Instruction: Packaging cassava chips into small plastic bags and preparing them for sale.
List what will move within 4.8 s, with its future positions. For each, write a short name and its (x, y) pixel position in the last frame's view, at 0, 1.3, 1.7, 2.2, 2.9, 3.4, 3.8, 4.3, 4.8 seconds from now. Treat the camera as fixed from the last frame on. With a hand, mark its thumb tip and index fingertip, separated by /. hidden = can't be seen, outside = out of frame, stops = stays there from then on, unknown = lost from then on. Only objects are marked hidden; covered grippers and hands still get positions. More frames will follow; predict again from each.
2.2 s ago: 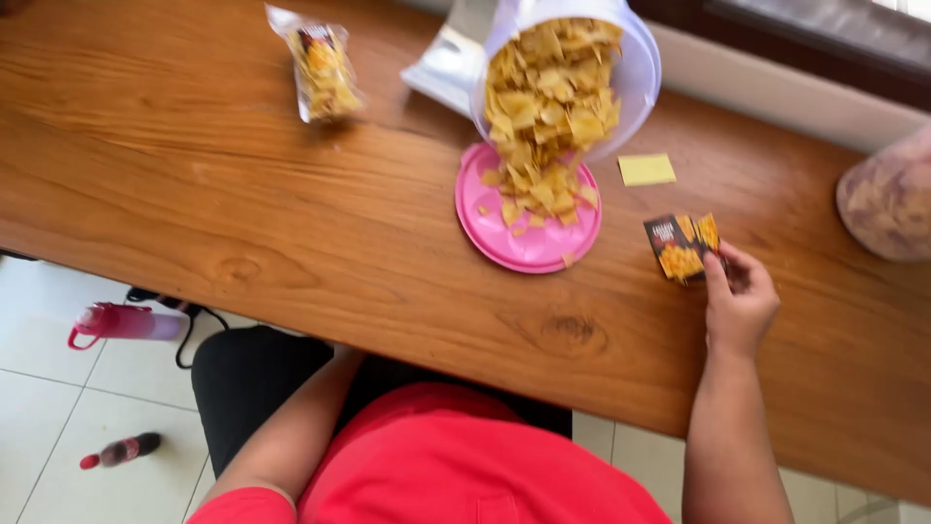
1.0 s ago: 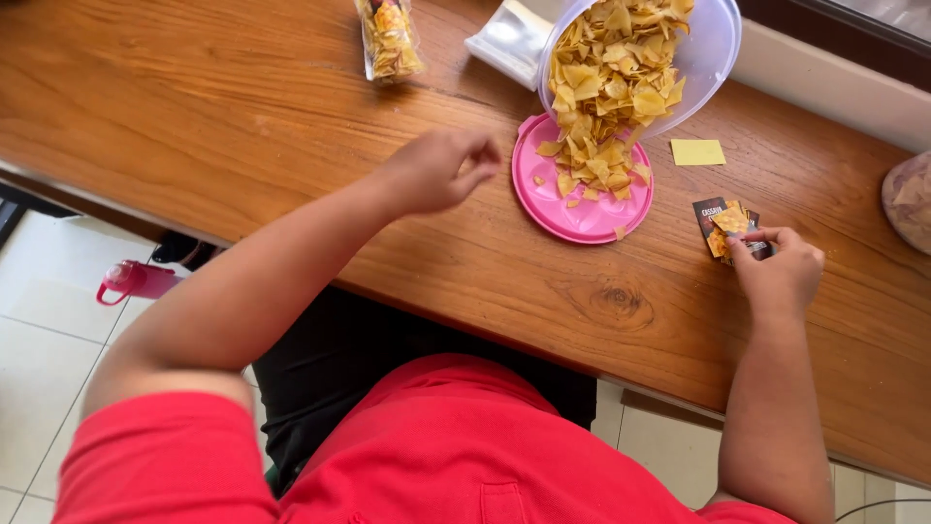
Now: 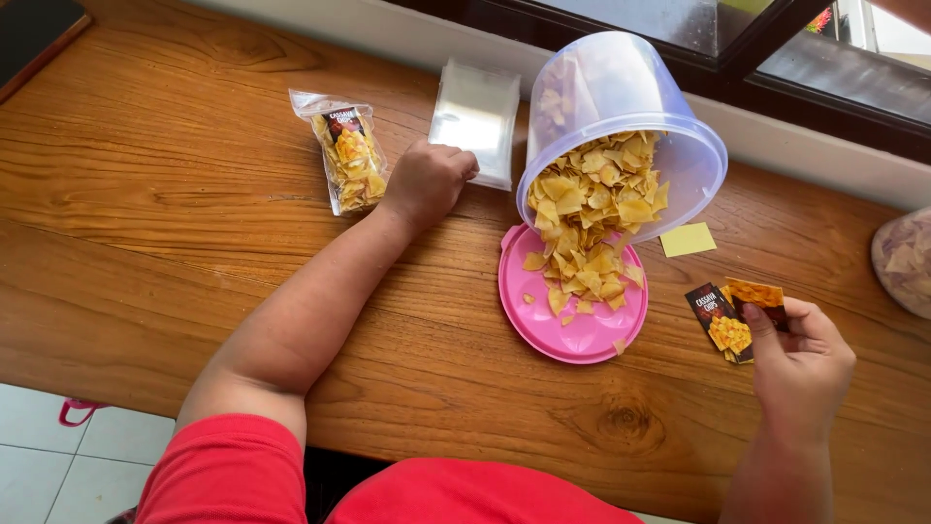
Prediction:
cassava chips sticker label: (756, 301) (642, 312) (557, 364) (556, 337) (472, 248) (476, 264) (471, 275) stops
clear plastic zip bag: (473, 128) (447, 288) (447, 298) (448, 299) (440, 300) stops
left hand: (468, 169)/(470, 175) (427, 233)/(436, 200) (440, 287)/(426, 266) (447, 281)/(434, 259) (453, 243)/(440, 247) (483, 290)/(465, 277) (476, 304)/(459, 286) stops
right hand: (747, 308)/(760, 302) (635, 317)/(653, 307) (556, 367)/(559, 369) (557, 343)/(561, 333) (499, 278)/(501, 249) (488, 303)/(489, 281) (488, 300)/(469, 295) stops

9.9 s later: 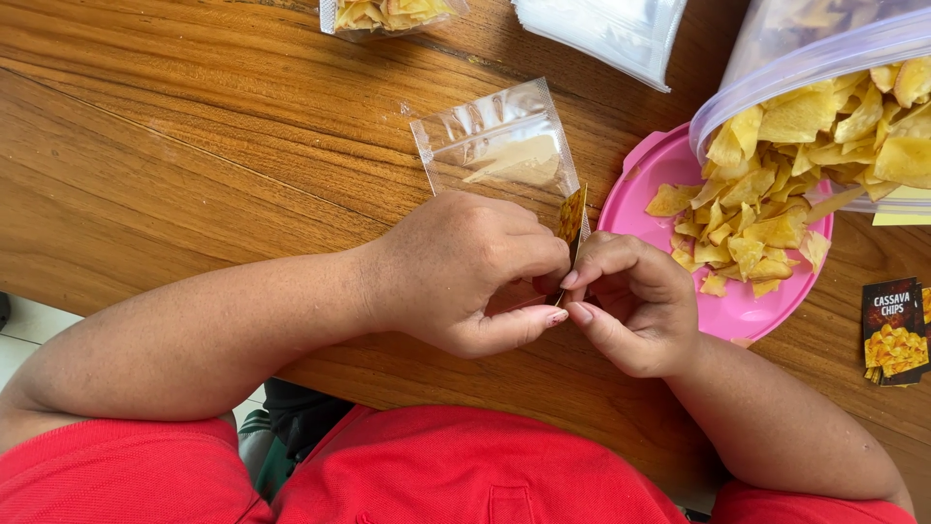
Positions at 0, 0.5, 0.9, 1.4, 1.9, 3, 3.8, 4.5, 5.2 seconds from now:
cassava chips sticker label: (572, 240) (571, 253) (570, 253) (569, 256) (568, 256) (569, 256) (571, 233) (638, 234) (636, 298)
yellow sticker backing paper: hidden hidden hidden hidden hidden hidden hidden outside (868, 240)
left hand: (557, 321)/(547, 288) (563, 336)/(543, 296) (562, 335)/(544, 298) (561, 337)/(542, 299) (564, 339)/(539, 300) (563, 341)/(539, 299) (554, 292)/(545, 289) (541, 252)/(558, 264) (526, 303)/(537, 329)
right hand: (573, 306)/(574, 285) (574, 321)/(576, 293) (572, 320)/(575, 293) (574, 324)/(576, 295) (573, 325)/(576, 297) (572, 323)/(575, 298) (580, 296)/(594, 276) outside (653, 264)/(664, 280)

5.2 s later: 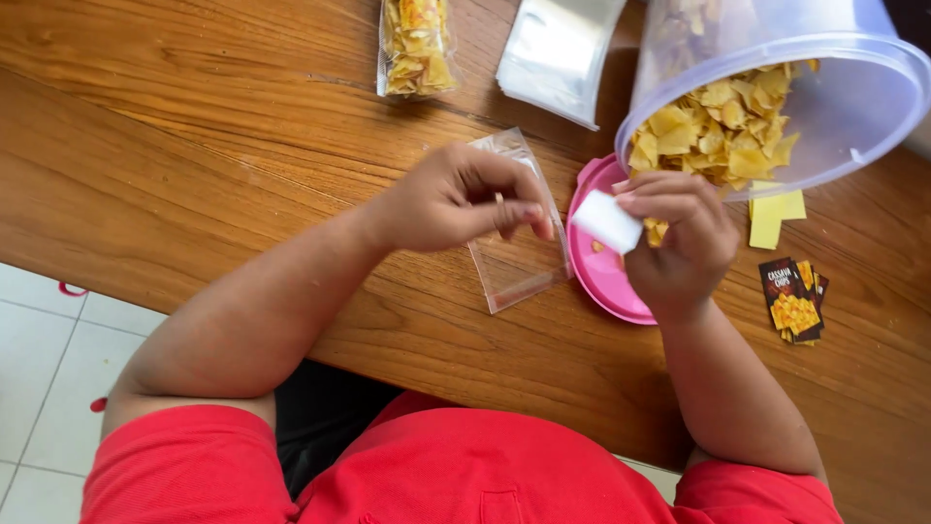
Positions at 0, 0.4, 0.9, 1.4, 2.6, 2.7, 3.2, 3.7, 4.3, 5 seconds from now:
cassava chips sticker label: (607, 221) (558, 204) (508, 228) (505, 224) (482, 237) stops
clear plastic zip bag: (509, 223) (516, 247) (507, 257) (499, 267) stops
left hand: (545, 206)/(553, 220) (478, 234)/(511, 171) (471, 220)/(495, 166) (465, 205)/(486, 192) (454, 203)/(464, 194) (454, 203)/(464, 194) (460, 210)/(463, 192) (463, 210)/(465, 191) (464, 199)/(470, 185) (470, 202)/(471, 190)
right hand: (613, 198)/(621, 204) (573, 201)/(586, 188) (521, 275)/(515, 216) (530, 239)/(520, 231) (505, 256)/(516, 256) (504, 254)/(515, 254) (503, 249)/(516, 252) (500, 250)/(514, 252) stops

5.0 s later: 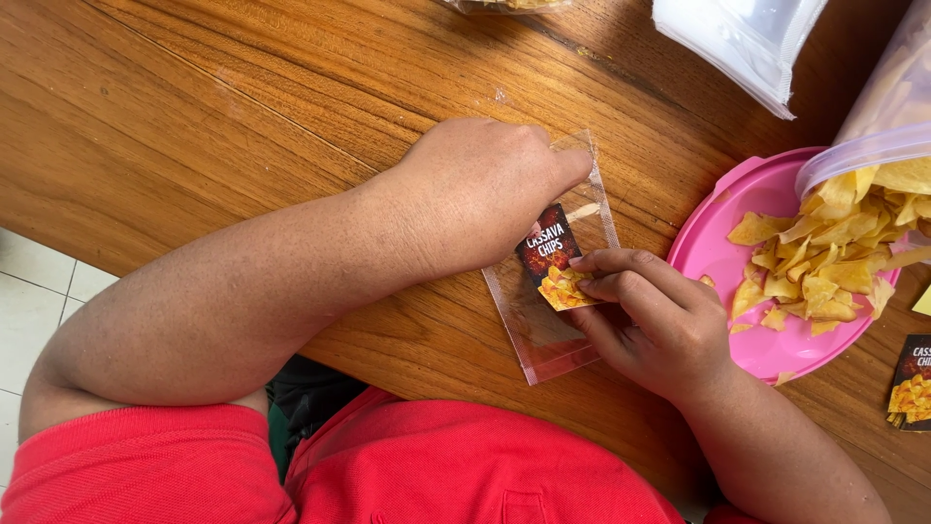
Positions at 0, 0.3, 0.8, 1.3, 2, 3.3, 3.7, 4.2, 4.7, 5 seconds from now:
cassava chips sticker label: (556, 256) (555, 256) (551, 262) (551, 267) (555, 279) (549, 251) (535, 234) (543, 372) (553, 311) (560, 269)
clear plastic zip bag: (551, 258) (551, 258) (551, 259) (550, 261) (555, 270) (550, 257) (542, 250) (541, 382) (621, 260) (572, 213)
left hand: (549, 202)/(554, 183) (546, 199)/(555, 180) (545, 194)/(555, 182) (555, 185)/(564, 170) (538, 303)/(568, 193) (538, 226)/(526, 85) (509, 210)/(515, 130) (556, 324)/(612, 298) (740, 358)/(676, 325) (691, 281)/(649, 281)
right hand: (570, 293)/(593, 297) (571, 293)/(594, 300) (570, 299)/(581, 301) (566, 299)/(573, 298) (558, 324)/(570, 310) (600, 372)/(566, 358) (699, 347)/(688, 339) (688, 383)/(729, 356) (655, 341)/(687, 334) (645, 296)/(677, 251)

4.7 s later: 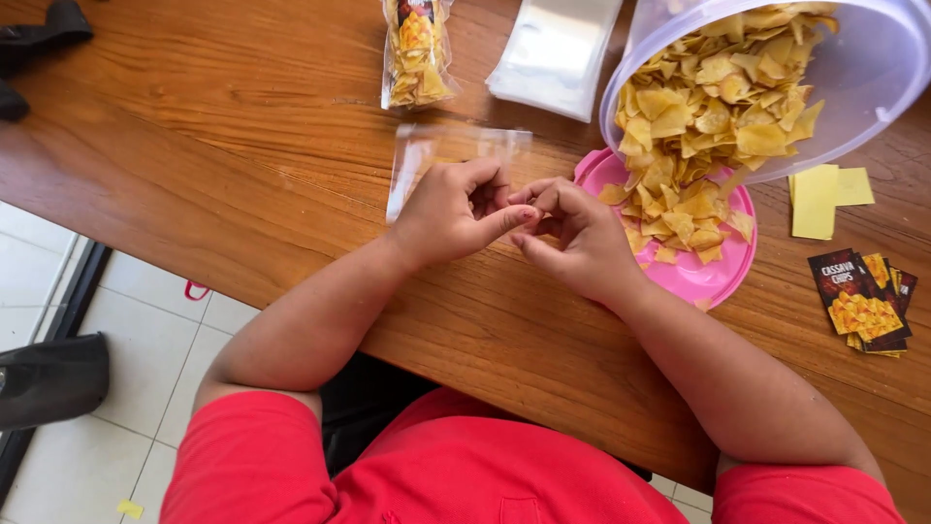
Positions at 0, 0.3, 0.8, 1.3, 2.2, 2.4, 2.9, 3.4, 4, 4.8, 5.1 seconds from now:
cassava chips sticker label: (454, 238) (450, 210) (444, 163) (475, 152) (495, 159) (518, 139) (526, 166) (535, 137) (528, 150) (493, 109) (470, 105)
clear plastic zip bag: (454, 172) (448, 176) (451, 162) (463, 152) (493, 149) (517, 136) (515, 138) (530, 134) (520, 129) (495, 108) (471, 99)
left hand: (532, 207)/(499, 204) (522, 195)/(503, 204) (521, 190)/(493, 199) (523, 202)/(485, 207) (534, 227)/(496, 210) (528, 239)/(498, 223) (530, 214)/(514, 215) (512, 206)/(504, 208) (504, 203)/(489, 214) (492, 180)/(477, 206) (492, 181)/(479, 199)
right hand: (515, 237)/(531, 227) (516, 223)/(528, 193) (520, 222)/(522, 184) (521, 235)/(524, 190) (517, 230)/(528, 239) (516, 225)/(535, 236) (520, 216)/(533, 231) (529, 208)/(545, 227) (529, 198)/(544, 217) (536, 188)/(535, 208) (527, 200)/(498, 164)

